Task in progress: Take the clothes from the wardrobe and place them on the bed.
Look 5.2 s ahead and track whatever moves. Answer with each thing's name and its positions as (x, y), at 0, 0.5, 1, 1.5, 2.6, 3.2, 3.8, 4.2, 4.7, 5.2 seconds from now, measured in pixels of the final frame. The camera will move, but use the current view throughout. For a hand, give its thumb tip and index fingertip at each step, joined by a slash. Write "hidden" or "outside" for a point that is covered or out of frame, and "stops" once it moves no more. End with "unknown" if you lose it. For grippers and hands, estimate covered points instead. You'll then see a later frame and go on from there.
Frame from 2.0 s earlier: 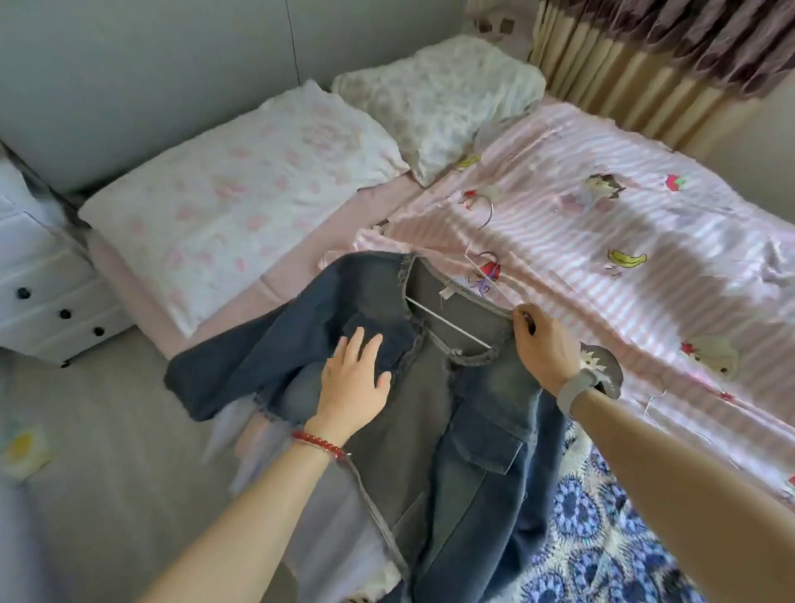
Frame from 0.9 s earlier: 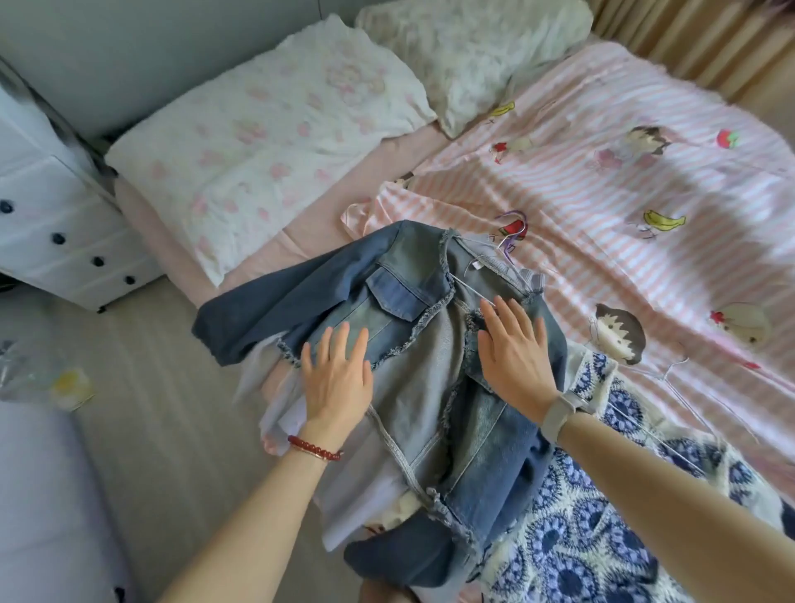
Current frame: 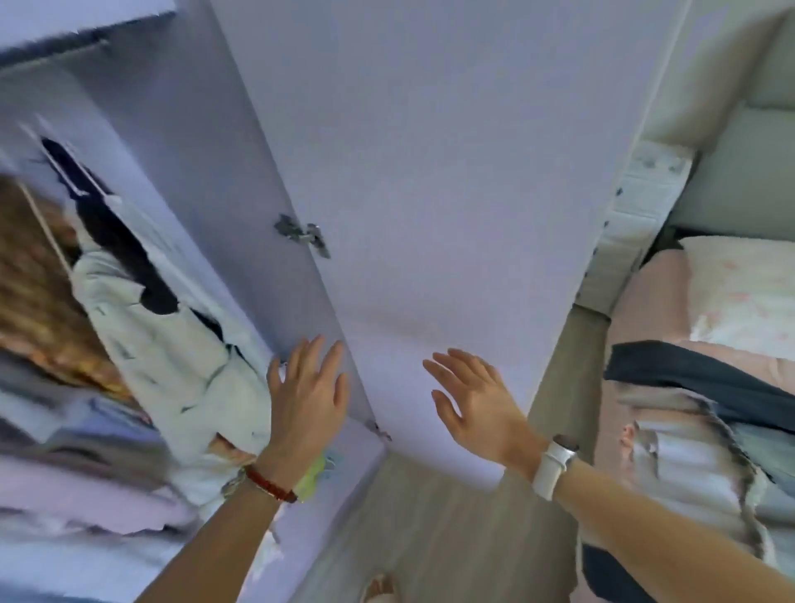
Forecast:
white T-shirt with pink print on hanger: (199, 298) (199, 298) (174, 273) (191, 271) (604, 547) outside outside (629, 512) outside outside
left hand: (336, 381)/(334, 350) (128, 245)/(114, 217) (94, 255)/(92, 234) (96, 258)/(89, 233) (642, 438)/(636, 446) outside outside (752, 453)/(740, 453) outside outside
right hand: (438, 394)/(432, 366) (189, 240)/(189, 225) (146, 233)/(144, 207) (160, 172)/(180, 186) outside outside outside outside outside outside

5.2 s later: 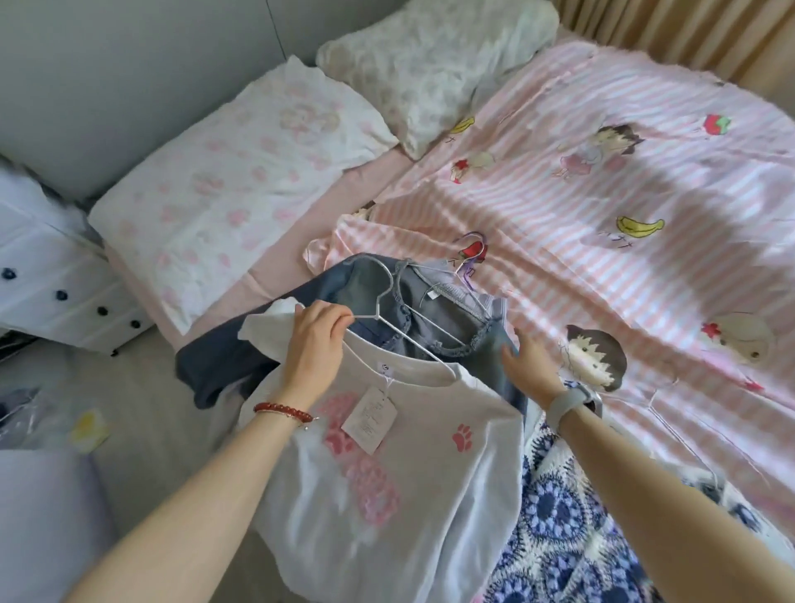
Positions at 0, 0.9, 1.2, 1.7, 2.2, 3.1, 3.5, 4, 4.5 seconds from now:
blue denim jacket on hanger: (404, 321) (226, 293) (16, 285) (57, 229) (215, 247) stops
white T-shirt with pink print on hanger: (385, 472) (247, 466) (112, 455) (89, 410) (232, 371) (33, 545) (79, 539) (382, 411) (377, 400)
left hand: (339, 316)/(347, 321) outside/(10, 306) outside outside (76, 248)/(93, 248) outside outside (358, 399)/(351, 352) (270, 427)/(257, 389)
right hand: (503, 342)/(510, 329) (211, 232)/(240, 248) outside (13, 120)/(30, 149) (255, 244)/(260, 258) outside (56, 430)/(105, 499) (516, 316)/(526, 352) (396, 370)/(396, 338)

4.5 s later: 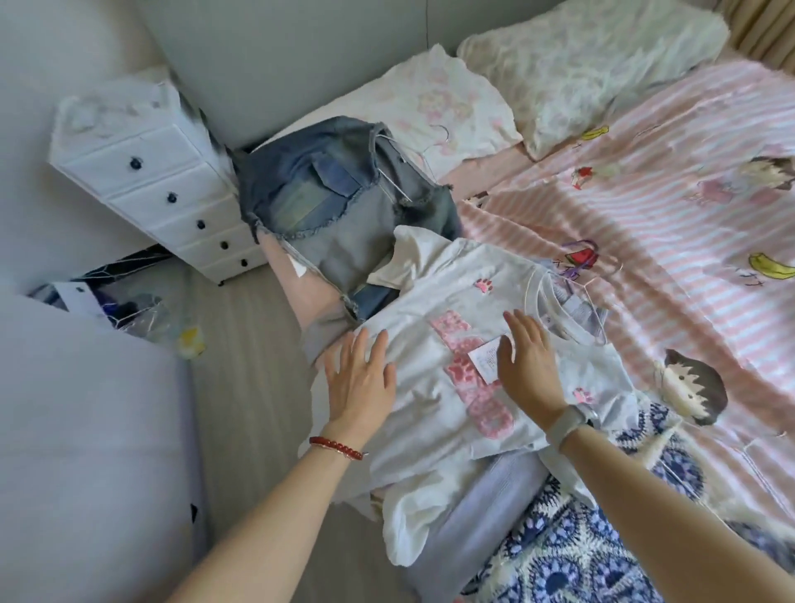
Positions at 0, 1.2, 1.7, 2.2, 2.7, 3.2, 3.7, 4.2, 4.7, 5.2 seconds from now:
blue denim jacket on hanger: (342, 211) (342, 211) (342, 211) (342, 211) (342, 211) (342, 211) (342, 211) (342, 211) (347, 194) (271, 136)
black collared top on hanger: hidden hidden hidden hidden hidden outside (179, 507) (248, 224) (288, 214) (120, 186)
right hand: (505, 337)/(509, 312) outside unknown

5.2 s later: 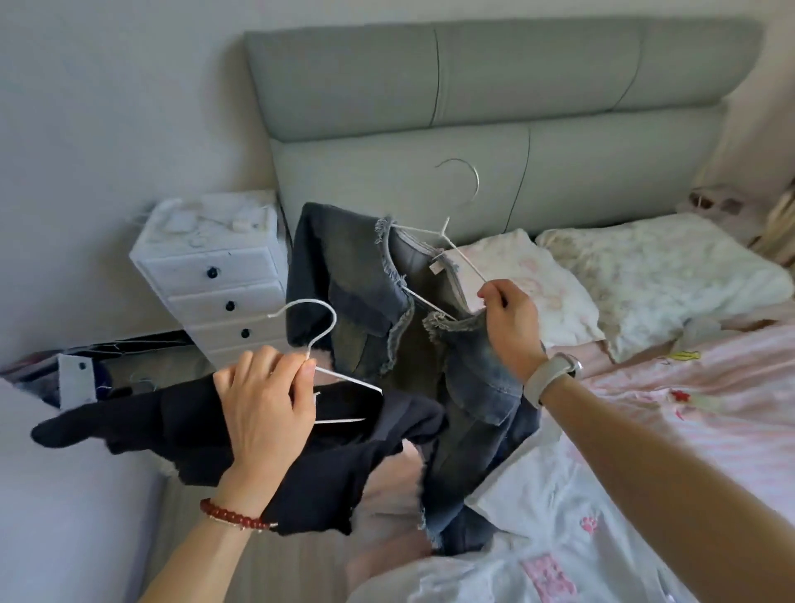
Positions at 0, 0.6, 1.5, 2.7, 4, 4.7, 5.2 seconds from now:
black collared top on hanger: (286, 448) hidden hidden outside hidden hidden hidden

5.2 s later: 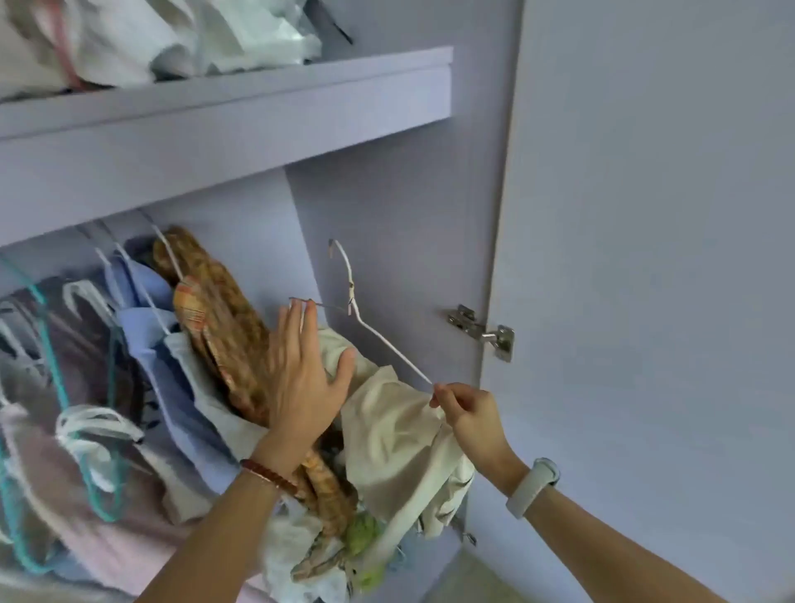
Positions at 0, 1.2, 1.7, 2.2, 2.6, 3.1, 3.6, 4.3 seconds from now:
cream trousers on hanger: (397, 441) outside outside hidden hidden hidden hidden hidden

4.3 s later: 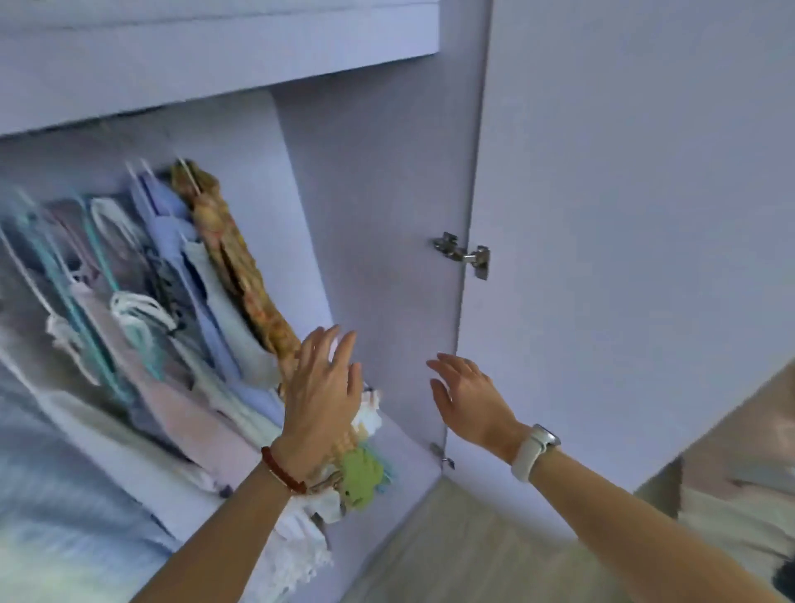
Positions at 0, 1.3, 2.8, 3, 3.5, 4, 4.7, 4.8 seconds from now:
orange plaid shirt on hanger: (242, 286) (314, 276) outside outside outside outside outside outside
left hand: (350, 366)/(349, 341) (261, 275)/(242, 247) outside outside outside outside outside outside
right hand: (433, 375)/(426, 352) (347, 255)/(361, 271) outside outside outside outside outside outside

